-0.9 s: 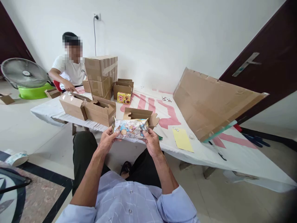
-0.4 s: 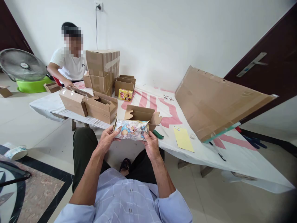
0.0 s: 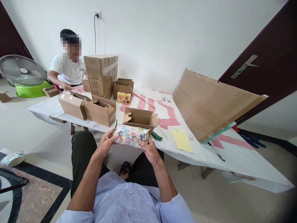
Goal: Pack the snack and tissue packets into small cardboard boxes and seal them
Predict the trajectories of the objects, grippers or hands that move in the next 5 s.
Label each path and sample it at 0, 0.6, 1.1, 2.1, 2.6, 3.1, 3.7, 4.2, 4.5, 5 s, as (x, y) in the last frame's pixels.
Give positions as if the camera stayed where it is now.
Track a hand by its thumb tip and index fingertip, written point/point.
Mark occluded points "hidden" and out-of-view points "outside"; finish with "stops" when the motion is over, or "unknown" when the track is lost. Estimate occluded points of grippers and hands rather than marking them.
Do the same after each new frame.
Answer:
colorful cartoon snack packet: (132, 136) (135, 138) (137, 142) (162, 105) (160, 110) (158, 115) (157, 119) (161, 120) (152, 117) (130, 109)
small open cardboard box: (140, 120) (140, 120) (140, 120) (140, 122) (149, 126) (139, 124) (128, 123) (134, 100) (126, 97) (123, 96)
left hand: (120, 134)/(121, 132) (124, 137)/(122, 135) (129, 142)/(126, 137) (127, 126)/(130, 126) (155, 134)/(154, 136) (126, 124)/(130, 123) (113, 120)/(110, 120) (127, 93)/(127, 93) (120, 92)/(121, 91) (114, 94)/(116, 93)
right hand: (139, 140)/(137, 138) (142, 142)/(140, 139) (146, 145)/(144, 142) (166, 109)/(168, 113) unknown

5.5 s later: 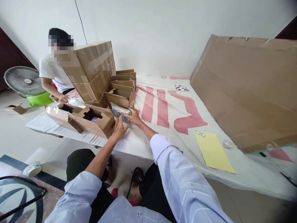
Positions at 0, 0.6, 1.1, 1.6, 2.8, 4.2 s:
colorful cartoon snack packet: (121, 113) (119, 109) (118, 104) (118, 100) (117, 102) (117, 102)
small open cardboard box: (95, 121) (95, 121) (95, 121) (95, 121) (123, 139) (126, 144)
green utility knife: hidden (167, 141) (170, 144) (170, 145) (178, 149) (178, 149)
left hand: (128, 127)/(123, 117) (130, 112)/(118, 105) (128, 106)/(118, 100) (132, 106)/(128, 100) (124, 138)/(128, 137) (119, 142)/(118, 130)
right hand: (124, 115)/(126, 112) (165, 141)/(162, 137) (174, 154)/(171, 147) (174, 152)/(172, 147) (158, 145)/(158, 138) (115, 137)/(115, 135)

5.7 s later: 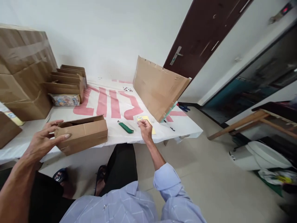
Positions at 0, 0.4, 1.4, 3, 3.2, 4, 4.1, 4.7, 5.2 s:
small open cardboard box: (82, 134) (80, 135) (79, 135) (84, 130) stops
left hand: (69, 135)/(62, 135) (68, 136)/(61, 136) (66, 137)/(62, 136) (71, 133)/(66, 122) (72, 134)/(65, 120) (68, 129)/(63, 122) (67, 128)/(64, 122) (69, 129)/(63, 123) (90, 134)/(88, 129)
right hand: (137, 121)/(138, 123) (156, 120)/(157, 122) (153, 118)/(153, 119) unknown

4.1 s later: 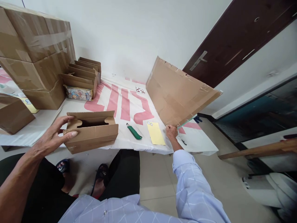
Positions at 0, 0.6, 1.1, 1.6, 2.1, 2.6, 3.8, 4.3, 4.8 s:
small clear tape roll: hidden hidden (159, 128) (118, 155) (105, 173) (101, 177) (100, 192) (105, 189) (108, 179)
left hand: (78, 128)/(75, 118) (79, 129)/(74, 119) (100, 140)/(99, 134) (122, 156)/(119, 149) (113, 178)/(111, 161) (110, 182)/(109, 165) (108, 204)/(107, 183) (116, 188)/(118, 172) (114, 180)/(108, 167)
right hand: (168, 127)/(166, 128) (164, 127)/(165, 127) (158, 125)/(159, 126) (123, 153)/(122, 155) (111, 171)/(111, 175) (109, 175)/(109, 178) (106, 178)/(110, 178) (110, 175)/(109, 173) (105, 181)/(106, 174)

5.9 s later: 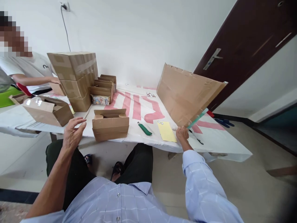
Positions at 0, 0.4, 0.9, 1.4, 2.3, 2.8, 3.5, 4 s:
small open cardboard box: (110, 125) (111, 124) (110, 123) (112, 124) (114, 124) (115, 117) (119, 114) (119, 114)
purple tissue packet: hidden hidden (114, 124) (114, 124) (114, 117) (121, 109) (102, 135) (104, 142)
left hand: (87, 122)/(86, 122) (98, 115)/(101, 117) (104, 129)/(102, 115) (105, 127)/(103, 116) (104, 134)/(99, 114) (108, 123)/(102, 107) (105, 145)/(93, 127) (106, 150)/(96, 134)
right hand: (177, 126)/(179, 126) (140, 116)/(140, 114) (121, 132)/(119, 135) (123, 123)/(125, 123) (123, 119)/(119, 116) (133, 106)/(132, 105) (112, 137)/(113, 131) (112, 143)/(113, 138)

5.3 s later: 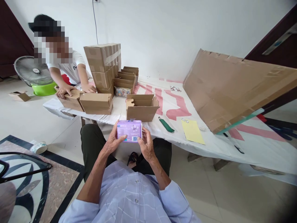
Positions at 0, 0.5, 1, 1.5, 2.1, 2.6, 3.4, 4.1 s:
small open cardboard box: (142, 108) (142, 108) (143, 106) (150, 110) (141, 103) (139, 102) (135, 100) (135, 100)
purple tissue packet: (129, 131) (132, 132) (150, 123) (161, 127) (152, 122) (150, 119) (152, 110) (152, 110)
left hand: (126, 134)/(119, 119) (128, 138)/(127, 123) (133, 112)/(135, 103) (151, 118)/(151, 120) (145, 108)/(146, 109) unknown
right hand: (138, 136)/(140, 127) (135, 141)/(140, 126) (150, 130)/(155, 123) (156, 129)/(163, 127) (150, 125)/(156, 121) (151, 123)/(158, 118) (138, 112)/(136, 107) (139, 110)/(137, 110)

